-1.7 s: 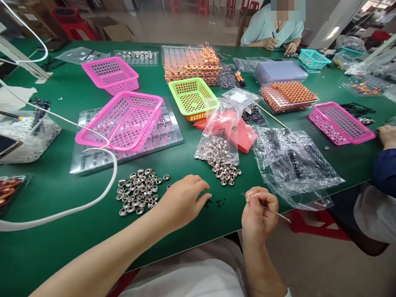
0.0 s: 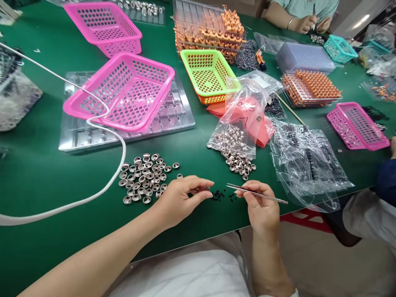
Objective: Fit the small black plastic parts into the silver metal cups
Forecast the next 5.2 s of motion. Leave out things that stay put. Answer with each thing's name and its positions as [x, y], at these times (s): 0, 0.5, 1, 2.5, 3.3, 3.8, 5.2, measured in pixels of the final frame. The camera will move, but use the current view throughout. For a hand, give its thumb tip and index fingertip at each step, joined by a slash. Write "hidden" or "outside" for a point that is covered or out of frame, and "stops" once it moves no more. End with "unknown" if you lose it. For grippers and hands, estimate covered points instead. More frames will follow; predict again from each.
metal tweezers: [257, 194] [265, 201] [267, 206] [269, 205] [269, 207] [274, 211] [243, 215]
left hand: [211, 192]/[214, 186] [212, 193]/[212, 187] [213, 193]/[210, 188] [215, 194]/[210, 190] [215, 195]/[210, 191] [215, 196]/[212, 192] [213, 197]/[209, 194]
right hand: [247, 192]/[250, 188] [254, 200]/[255, 196] [253, 203]/[256, 201] [255, 201]/[257, 200] [254, 203]/[257, 201] [256, 203]/[260, 204] [228, 208]/[228, 207]

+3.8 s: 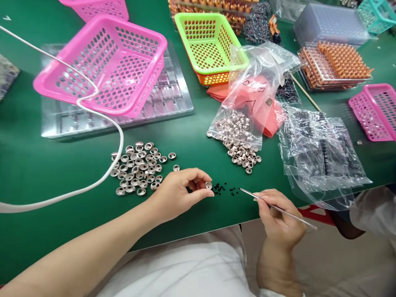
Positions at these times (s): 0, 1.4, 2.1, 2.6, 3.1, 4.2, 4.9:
metal tweezers: [278, 209] [243, 213] [241, 217] [242, 217] hidden [232, 232] [235, 230]
silver metal cup: [209, 185] [208, 187] [208, 187] [208, 186] [211, 194] [214, 214] [218, 211]
left hand: [213, 190]/[210, 185] [211, 191]/[207, 188] [211, 191]/[206, 188] [212, 191]/[206, 188] [218, 205]/[209, 196] [223, 226]/[213, 218] [218, 217]/[219, 215]
right hand: [258, 199]/[263, 200] [227, 204]/[226, 203] stops

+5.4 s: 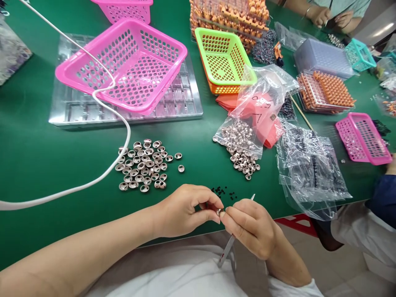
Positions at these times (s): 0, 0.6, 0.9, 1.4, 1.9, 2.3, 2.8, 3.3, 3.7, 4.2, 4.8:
metal tweezers: [235, 232] [236, 239] [236, 235] [233, 229] [234, 230] [234, 233] [231, 227] [232, 228] [233, 228] [261, 225] [295, 221]
silver metal cup: [220, 212] [221, 216] [221, 213] [219, 209] [220, 209] [220, 210] [218, 207] [219, 208] [219, 208] [217, 207] [167, 169]
left hand: [221, 216]/[221, 215] [220, 218]/[222, 219] [220, 216]/[222, 216] [218, 212]/[222, 212] [217, 213]/[221, 214] [218, 215]/[222, 215] [217, 211]/[223, 209] [216, 211]/[222, 212] [217, 212]/[222, 213] [213, 210]/[220, 211] [170, 168]/[174, 167]

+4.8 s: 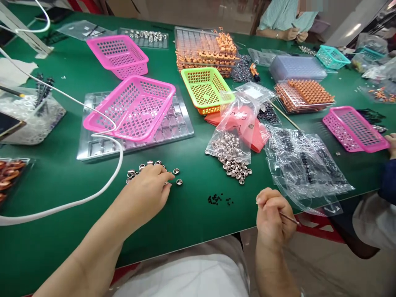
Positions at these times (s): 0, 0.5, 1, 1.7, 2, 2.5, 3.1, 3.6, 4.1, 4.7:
metal tweezers: [282, 214] [276, 199] [276, 200] [262, 203] [265, 208] [265, 209] [263, 209] [263, 211] [263, 213] [263, 217]
silver metal cup: hidden hidden [228, 175] [213, 191] [209, 188] [209, 187] [209, 188] [211, 189] [212, 191] [212, 192]
left hand: [170, 182]/[174, 181] [224, 181]/[224, 178] [227, 177]/[227, 179] [210, 195]/[215, 190] [209, 190]/[214, 186] [210, 190]/[213, 185] [210, 191]/[213, 186] [213, 193]/[213, 187] [215, 195]/[213, 189] [215, 196]/[213, 192]
right hand: [270, 204]/[265, 214] [291, 199]/[268, 193] [277, 197]/[267, 195] [249, 203]/[248, 198] [249, 203]/[249, 202] [250, 205]/[251, 205] [247, 205]/[247, 205] [247, 206]/[248, 206] [246, 208]/[247, 207] [245, 210]/[246, 209]

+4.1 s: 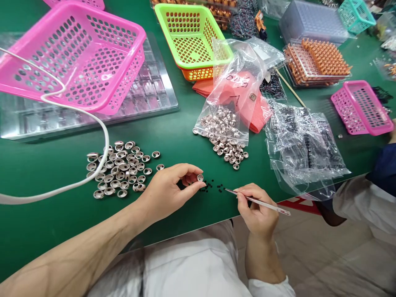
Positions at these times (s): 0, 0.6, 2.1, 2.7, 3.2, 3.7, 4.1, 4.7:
metal tweezers: [257, 201] [258, 206] [250, 204] [250, 205] [245, 209] stops
silver metal cup: [200, 177] [201, 179] [206, 187] stops
left hand: [204, 182]/[202, 175] [205, 184]/[202, 179] [208, 192]/[208, 187] stops
right hand: [239, 195]/[240, 195] [238, 197]/[239, 197] [228, 195]/[233, 197] [227, 196]/[232, 197] [222, 200]/[224, 199] stops

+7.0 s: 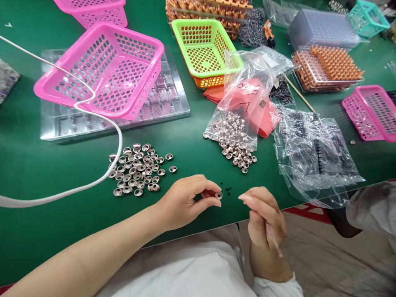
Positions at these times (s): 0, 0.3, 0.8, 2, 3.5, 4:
metal tweezers: [270, 229] [245, 226] [239, 226] [238, 232] [236, 227] [235, 226]
silver metal cup: [218, 196] [221, 202] [221, 205] [222, 207] [220, 203] [220, 203]
left hand: [220, 201]/[221, 196] [222, 208]/[222, 202] [222, 211]/[224, 206] [221, 209]/[223, 208] [217, 203]/[222, 203] [215, 203]/[222, 205]
right hand: [252, 211]/[243, 199] [231, 213]/[222, 209] [230, 218]/[221, 212] [233, 224]/[221, 216] [227, 215]/[219, 210] [226, 215]/[218, 212]

